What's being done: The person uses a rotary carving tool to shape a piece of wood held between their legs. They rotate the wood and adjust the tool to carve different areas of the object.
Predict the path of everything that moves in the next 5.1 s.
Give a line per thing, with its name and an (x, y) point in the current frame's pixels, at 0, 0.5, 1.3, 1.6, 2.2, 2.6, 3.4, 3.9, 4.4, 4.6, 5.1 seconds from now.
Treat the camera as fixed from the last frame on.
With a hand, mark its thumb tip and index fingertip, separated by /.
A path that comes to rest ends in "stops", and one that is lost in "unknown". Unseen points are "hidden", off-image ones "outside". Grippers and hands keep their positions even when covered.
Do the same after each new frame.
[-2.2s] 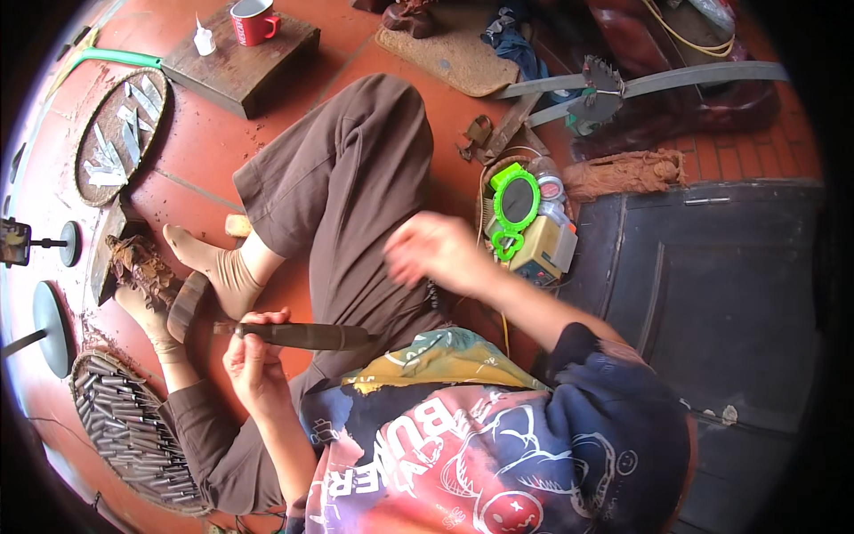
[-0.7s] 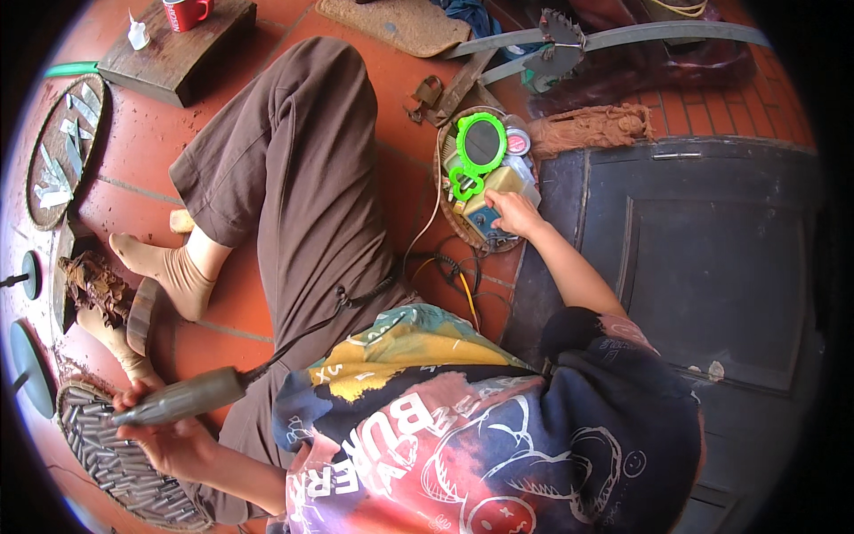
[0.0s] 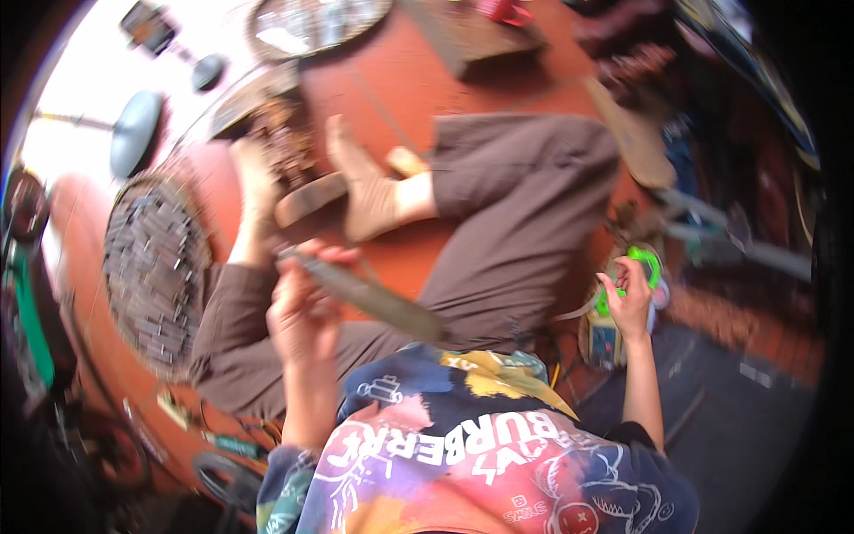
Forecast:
dark green rotary carving tool: (367, 296) (396, 297) (395, 302) (399, 299) (454, 297) (442, 281) (474, 224) (521, 238) (405, 260) (378, 266) (335, 282)
carved wooden statue: (291, 160) (291, 160) (291, 160) (291, 160) (291, 160) (291, 160) (291, 160) (284, 181) (286, 288) (282, 294) (277, 290)
left hand: (281, 265)/(312, 244) (322, 258)/(350, 247) (328, 267)/(356, 257) (336, 265)/(364, 256) (400, 249)/(433, 239) (382, 237)/(417, 237) (304, 228)/(310, 233) (313, 217)/(268, 226) (330, 317)/(270, 304) (332, 326)/(271, 312) (329, 320)/(265, 312)
right hand: (601, 276)/(618, 259) (513, 238)/(522, 216) (595, 339)/(599, 332) (597, 339)/(600, 331) (431, 336)/(420, 264) (401, 272)/(395, 250) (432, 221)/(435, 188) (485, 236)/(485, 199) (391, 277)/(385, 250) (363, 284)/(356, 258) (328, 298)/(314, 279)

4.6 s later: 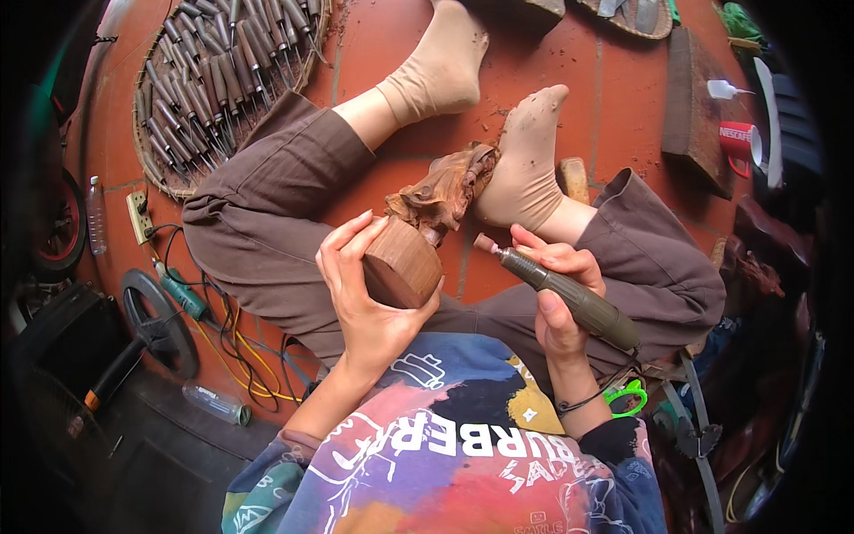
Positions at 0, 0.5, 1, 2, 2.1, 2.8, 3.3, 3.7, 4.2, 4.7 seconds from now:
dark green rotary carving tool: (567, 295) (509, 266) (481, 271) (466, 242) (465, 240) (470, 242) (470, 236) (482, 263) (476, 278) (477, 276)
carved wooden statue: (427, 220) (407, 199) (396, 209) (380, 198) (382, 195) (381, 199) (382, 197) (395, 207) (402, 208) (404, 205)
left hand: (431, 280)/(385, 222) (426, 267)/(358, 202) (418, 265)/(361, 204) (409, 239)/(355, 195) (403, 238)/(351, 197) (404, 240)/(346, 199) (406, 244)/(346, 201) (411, 257)/(356, 200) (416, 265)/(368, 204) (420, 268)/(372, 205)
right hand: (538, 296)/(546, 263) (473, 265)/(479, 237) (446, 258)/(450, 231) (423, 223)/(427, 201) (422, 222)/(426, 200) (424, 228)/(430, 206) (425, 219)/(432, 198) (443, 244)/(445, 224) (437, 259)/(440, 235) (441, 259)/(443, 234)

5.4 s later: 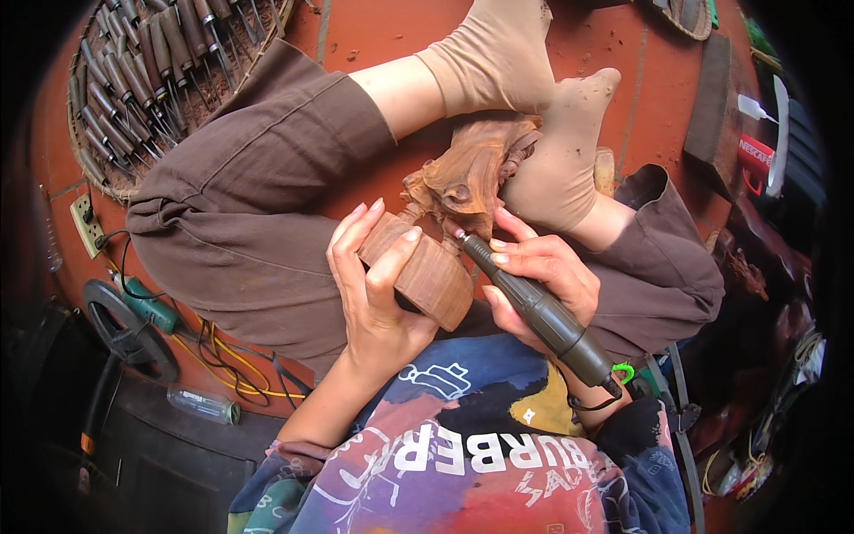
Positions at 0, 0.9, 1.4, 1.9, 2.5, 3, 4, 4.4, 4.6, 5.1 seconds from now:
left hand: (447, 283)/(409, 231) (445, 280)/(408, 232) (445, 278)/(407, 237) (444, 282)/(414, 241) (439, 285)/(412, 244) (441, 283)/(411, 241) (441, 285)/(410, 245) (444, 289)/(446, 265) stops
right hand: (485, 281)/(500, 261) (479, 278)/(493, 258) (478, 281)/(497, 256) (483, 281)/(499, 256) (477, 293)/(491, 271) (478, 288)/(494, 276) (485, 297)/(498, 275) (483, 290)/(497, 264) (487, 285)/(498, 252) (479, 273)/(484, 241)

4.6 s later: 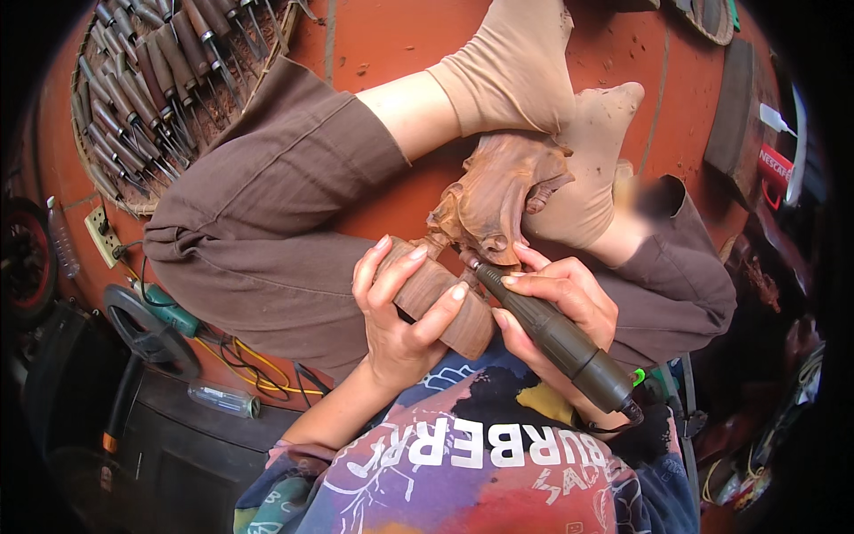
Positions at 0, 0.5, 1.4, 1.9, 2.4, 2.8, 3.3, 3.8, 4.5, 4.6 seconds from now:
left hand: (458, 308)/(465, 294) (456, 303)/(467, 289) (458, 310)/(463, 297) (463, 306)/(438, 280) (451, 298)/(406, 254) (450, 298)/(401, 250) (452, 302)/(404, 256) (458, 301)/(423, 275) (465, 309)/(457, 294) (464, 310)/(460, 296)
right hand: (500, 310)/(512, 282) (493, 299)/(499, 271) (500, 315)/(506, 289) (491, 322)/(503, 297) (488, 317)/(505, 297) (486, 313)/(502, 296) (492, 318)/(508, 297) (495, 316)/(513, 289) stops

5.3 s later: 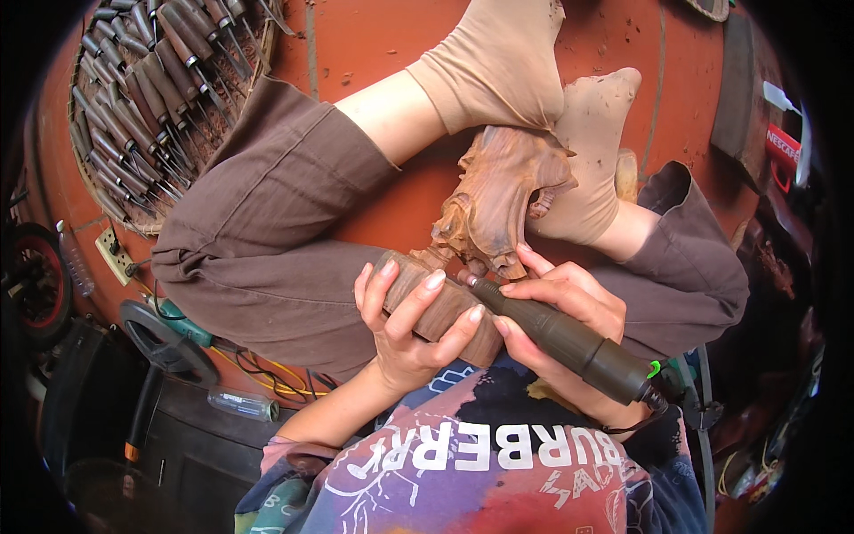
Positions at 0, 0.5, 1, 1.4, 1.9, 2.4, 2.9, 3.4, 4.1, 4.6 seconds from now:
dark green rotary carving tool: (560, 339) (554, 337) (552, 337) (574, 332) (556, 324) (545, 338) (557, 308) (549, 311) (561, 284) (564, 279)
carved wooden statue: (478, 240) (474, 239) (470, 233) (461, 230) (463, 226) (464, 227) (458, 222) (451, 218) (463, 213) (466, 214)
left hand: (468, 312)/(478, 319) (460, 312)/(468, 310) (467, 311)/(450, 301) (454, 301)/(419, 277) (462, 310)/(397, 263) (462, 308)/(399, 264) (458, 307)/(384, 253) (450, 305)/(374, 245) (463, 297)/(394, 248) (464, 295)/(399, 251)
right hand: (499, 316)/(506, 289) (500, 314)/(508, 288) (495, 314)/(508, 288) (521, 329)/(532, 298) (502, 312)/(515, 289) (491, 313)/(503, 288) (505, 304)/(511, 276) (502, 309)/(505, 281) (513, 285)/(515, 257) (517, 283)/(514, 257)

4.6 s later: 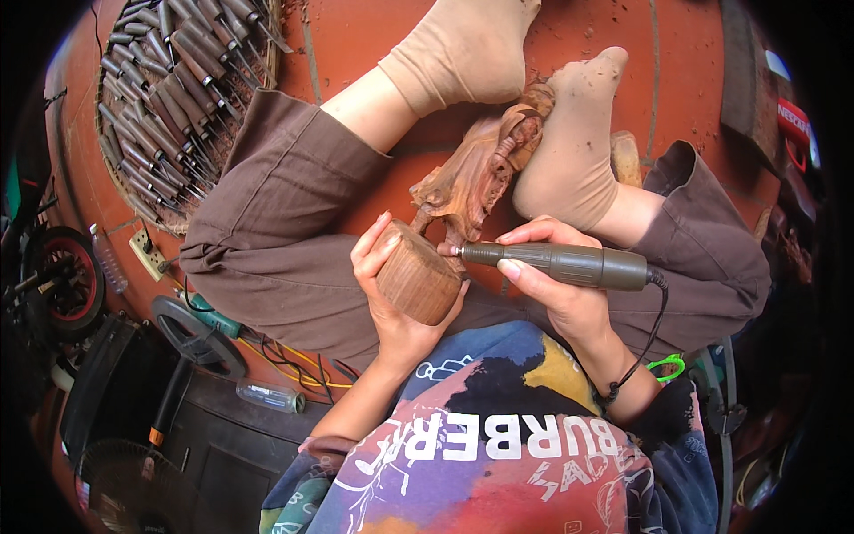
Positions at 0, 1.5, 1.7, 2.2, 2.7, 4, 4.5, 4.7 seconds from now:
dark green rotary carving tool: (555, 263) (556, 279) (558, 284) (562, 273) (571, 256) (543, 182) (556, 208) (554, 216)
left hand: (464, 284)/(393, 239) (472, 282)/(397, 225) (473, 281)/(397, 225) (477, 281)/(402, 229) (479, 280)/(401, 229) (474, 280)/(399, 223) stops
right hand: (506, 268)/(505, 243) (505, 277)/(513, 245) (501, 276)/(509, 247) (506, 269)/(513, 240) (512, 259)/(513, 233) (499, 194)/(488, 193) (519, 213)/(503, 204) (519, 220)/(505, 208)

